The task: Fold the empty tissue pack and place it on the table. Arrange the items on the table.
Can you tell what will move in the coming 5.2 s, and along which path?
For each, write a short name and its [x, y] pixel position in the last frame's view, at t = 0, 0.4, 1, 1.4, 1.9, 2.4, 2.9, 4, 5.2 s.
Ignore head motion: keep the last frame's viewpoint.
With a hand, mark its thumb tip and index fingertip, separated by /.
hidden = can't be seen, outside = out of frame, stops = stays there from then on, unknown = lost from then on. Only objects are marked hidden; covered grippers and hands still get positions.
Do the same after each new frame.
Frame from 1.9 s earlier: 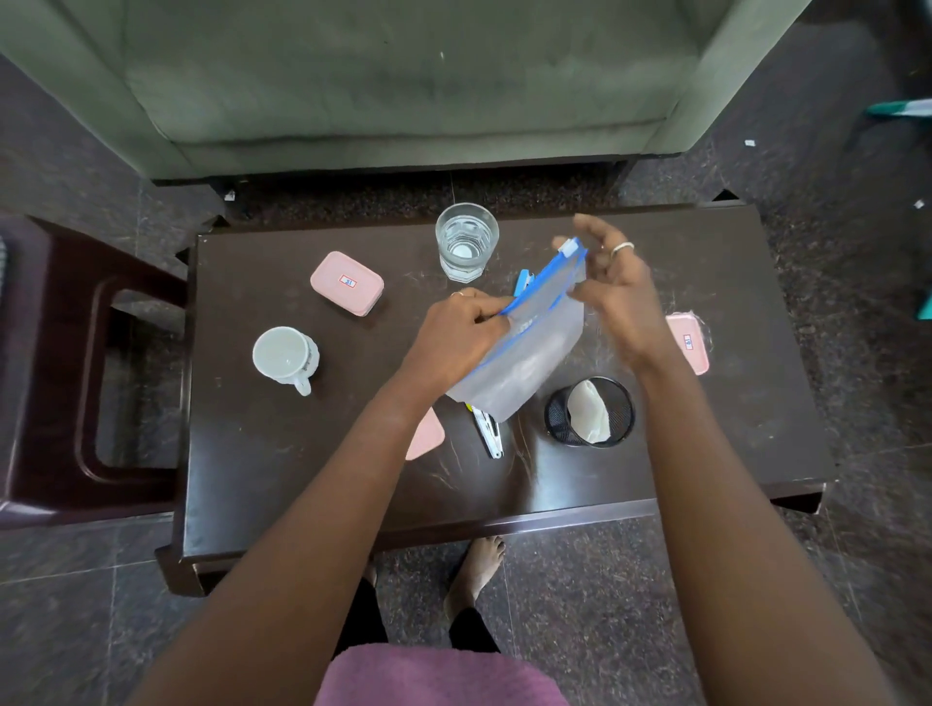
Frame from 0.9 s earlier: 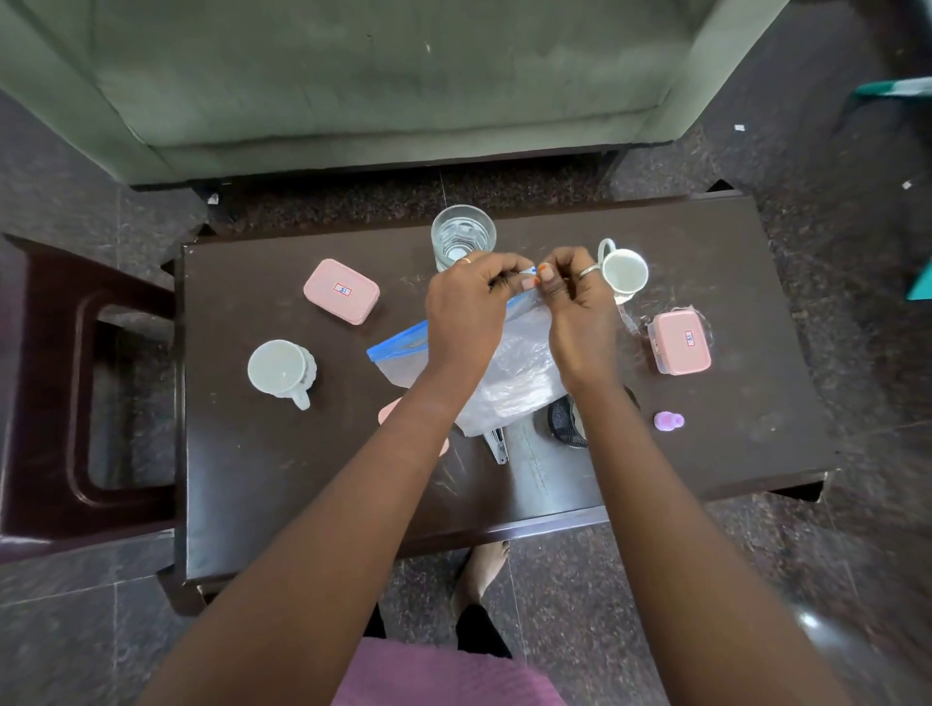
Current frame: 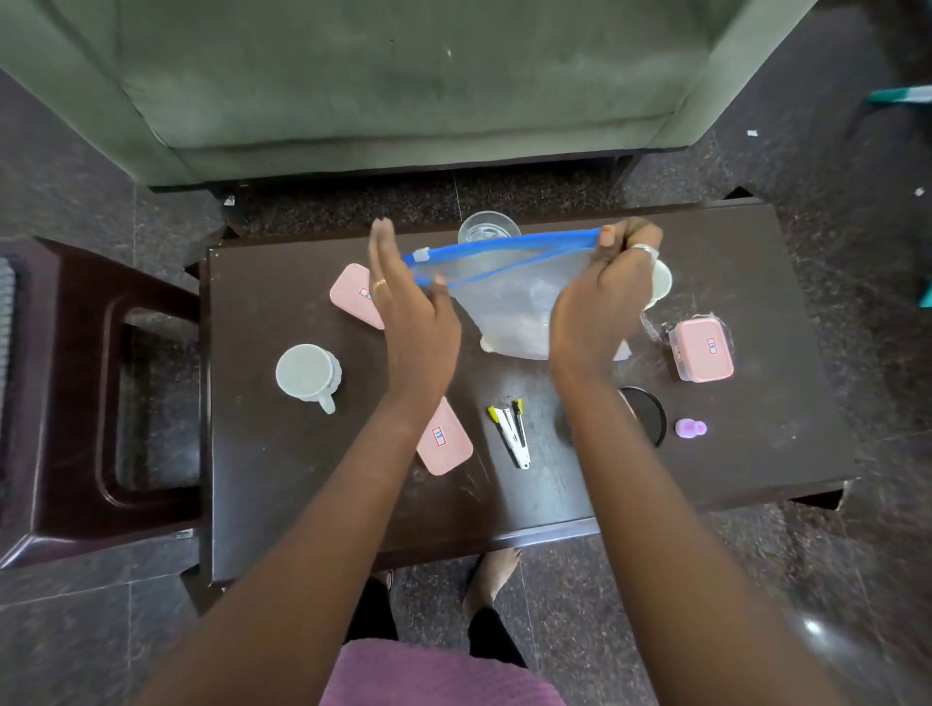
clear zip bag with blue seal: [513, 291] [495, 318] [469, 356] [452, 356] [444, 341] [312, 275] [232, 280] [261, 305] [261, 305]
black mesh holder with tissues: [641, 416] [641, 416] [641, 416] [641, 416] [641, 416] [641, 416] [641, 416] [641, 416] [624, 262]

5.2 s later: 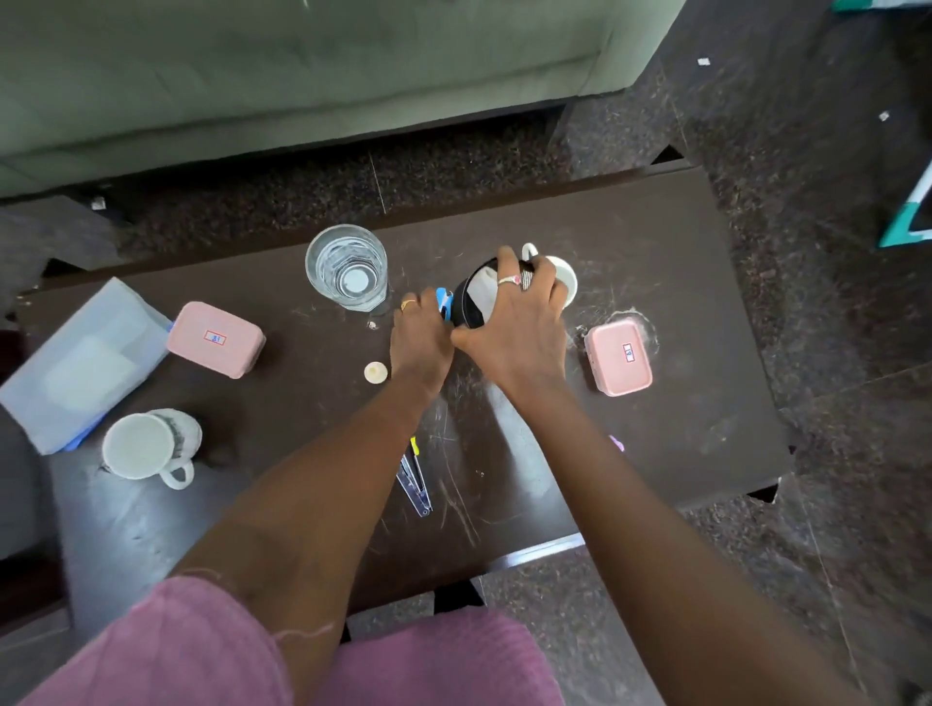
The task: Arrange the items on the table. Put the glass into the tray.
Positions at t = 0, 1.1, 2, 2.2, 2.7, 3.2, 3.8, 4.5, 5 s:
black mesh holder with tissues: [484, 294] [412, 246] [412, 251] [415, 252] [425, 265] stops
white mug: [149, 444] [149, 444] [149, 444] [149, 444] [149, 444] [104, 440] [40, 434] outside outside
white mug: [558, 278] [558, 278] [558, 278] [558, 278] [534, 272] [507, 321] [138, 410] outside outside
small blue stapler: [444, 303] [455, 361] stops
left hand: [443, 316]/[432, 300] [392, 291]/[344, 209] [382, 292]/[338, 222] [387, 288]/[332, 217] [342, 328]/[298, 260] [207, 405]/[124, 387] [74, 447]/outside outside outside
right hand: [459, 329]/[504, 249] [395, 291]/[417, 207] [397, 299]/[411, 209] [394, 299]/[420, 198] [503, 298]/[530, 243] [487, 339]/[531, 306] [131, 442]/[130, 369] outside outside

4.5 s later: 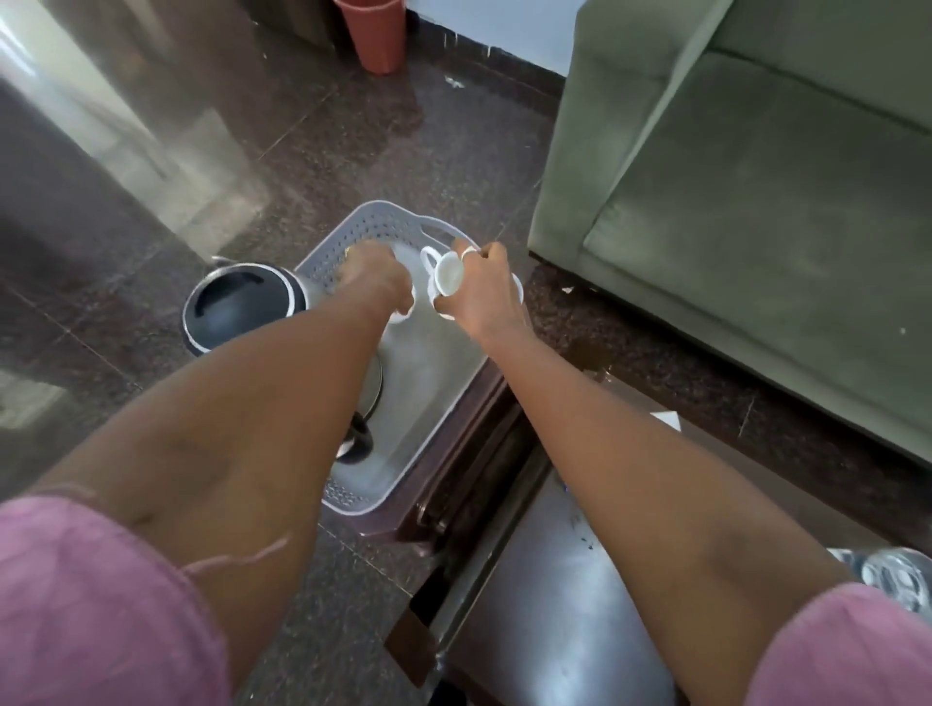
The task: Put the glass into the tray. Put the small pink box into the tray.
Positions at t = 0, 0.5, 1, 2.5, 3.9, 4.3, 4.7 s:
white mug: [403, 298] [373, 295] [335, 268] hidden [358, 279] stops
white mug: [446, 275] [391, 247] [406, 244] hidden [406, 255] stops
small pink lidded box: [731, 515] [731, 515] [731, 515] [721, 521] [419, 306] [408, 300] [394, 308]
left hand: [402, 303]/[378, 268] [388, 281]/[368, 262] [400, 275]/[366, 249] [703, 527]/[751, 499] [431, 318]/[394, 301] [409, 316]/[386, 286] [436, 309]/[410, 289]
right hand: [435, 298]/[453, 246] [402, 255]/[403, 237] [416, 264]/[416, 253] [715, 699]/[730, 651] [436, 312]/[471, 276] [448, 304]/[468, 274] [466, 301]/[479, 277]

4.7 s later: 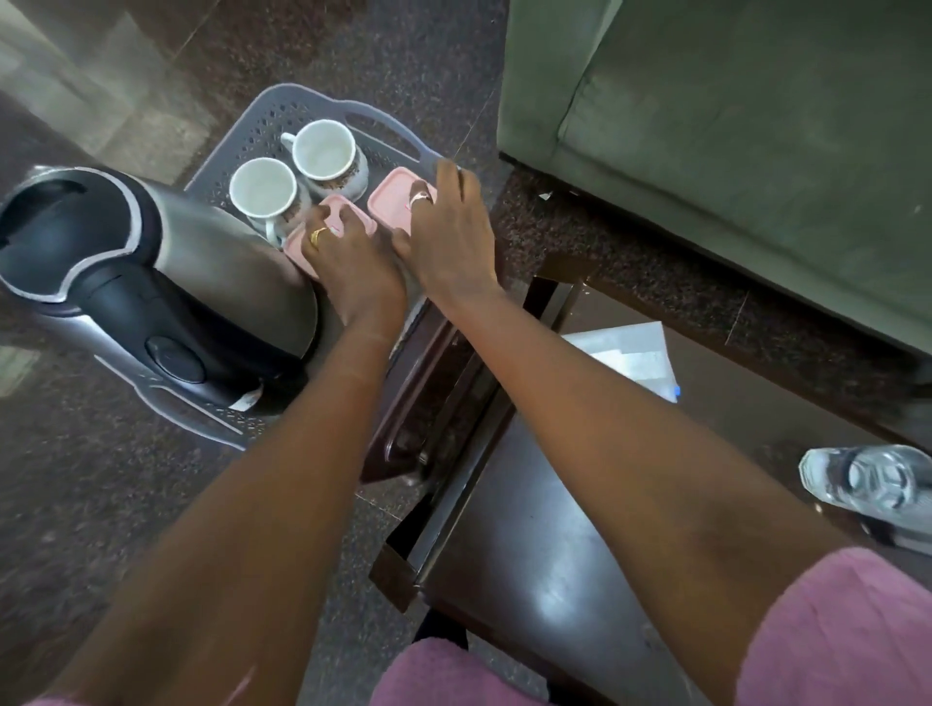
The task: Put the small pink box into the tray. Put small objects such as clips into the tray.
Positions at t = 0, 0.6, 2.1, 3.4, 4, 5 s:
small pink lidded box: [399, 198] [414, 209] stops
small pink lidded box: outside outside [792, 587] [368, 283] [383, 285] [383, 285]
yellow and silver stapler: [772, 664] [772, 664] [772, 664] [772, 664] [772, 664] [744, 576]
small blue stapler: [879, 608] [879, 608] [879, 608] [879, 608] [879, 608] [763, 576]
left hand: [372, 226]/[339, 203] [713, 490]/[730, 451] [784, 553]/[779, 540] [364, 315]/[354, 310] [700, 542]/[684, 500] [755, 599]/[722, 581]
right hand: [408, 212]/[422, 180] [747, 510]/[747, 488] [779, 617]/[817, 570] [409, 262]/[397, 251] [756, 564]/[752, 542] [776, 615]/[783, 577]

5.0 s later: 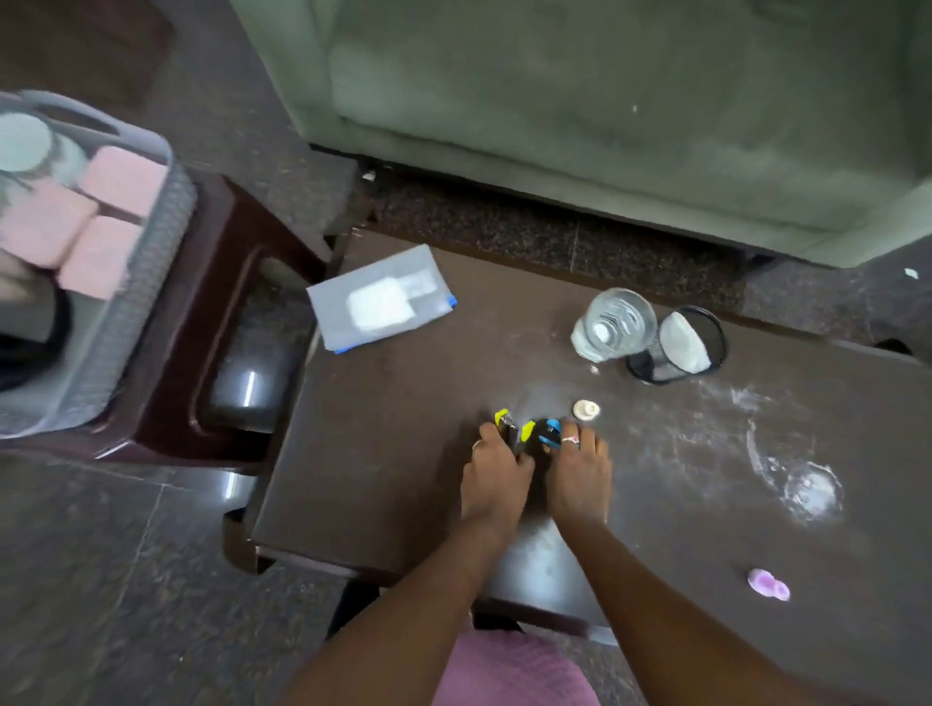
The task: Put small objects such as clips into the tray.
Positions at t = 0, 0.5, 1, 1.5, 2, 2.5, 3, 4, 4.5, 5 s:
yellow and silver stapler: [513, 431] [79, 270] [41, 297] [29, 331] stops
small blue stapler: [552, 434] [194, 276] [95, 291] hidden hidden hidden hidden [88, 339] stops
small cream pawn-shaped piece: [585, 410] [585, 410] [585, 410] [585, 410] [585, 410] [585, 410] [587, 419] [115, 282] [74, 309] [74, 314]
small purple pawn-shaped piece: [767, 585] [767, 585] [767, 585] [767, 585] [767, 585] hidden hidden [183, 288] [105, 306] [107, 305]
left hand: [524, 447]/[499, 442] [104, 286]/[54, 284] [66, 315]/[60, 321] [87, 311]/[75, 272] [490, 408]/[496, 377] [584, 446]/[560, 398] [593, 427]/[592, 405] [110, 283]/[86, 271] [41, 322]/[22, 298] [238, 308]/[232, 286]
right hand: [561, 460]/[564, 428] [173, 290]/[181, 249] [93, 291]/[86, 274] [156, 291]/[155, 282] [515, 410]/[516, 403] [729, 556]/[761, 541] [722, 555]/[710, 536] [182, 292]/[191, 277] [74, 302]/[78, 282] [348, 290]/[363, 280]

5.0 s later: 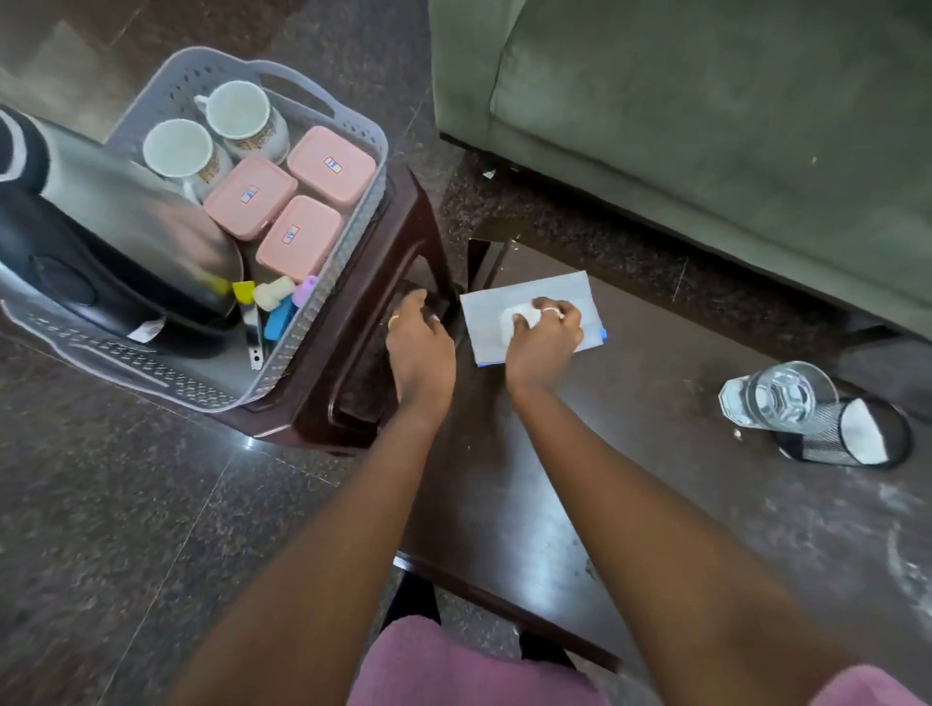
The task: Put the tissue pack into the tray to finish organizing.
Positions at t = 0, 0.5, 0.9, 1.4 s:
clear zip bag with blue seal: [530, 314] [522, 321] [503, 251] [307, 175]
left hand: [425, 314]/[417, 289] [473, 316]/[465, 322] [442, 257]/[435, 256] [259, 229]/[253, 232]
right hand: [525, 313]/[537, 303] [590, 332]/[600, 322] [571, 255]/[576, 253] [378, 125]/[381, 114]

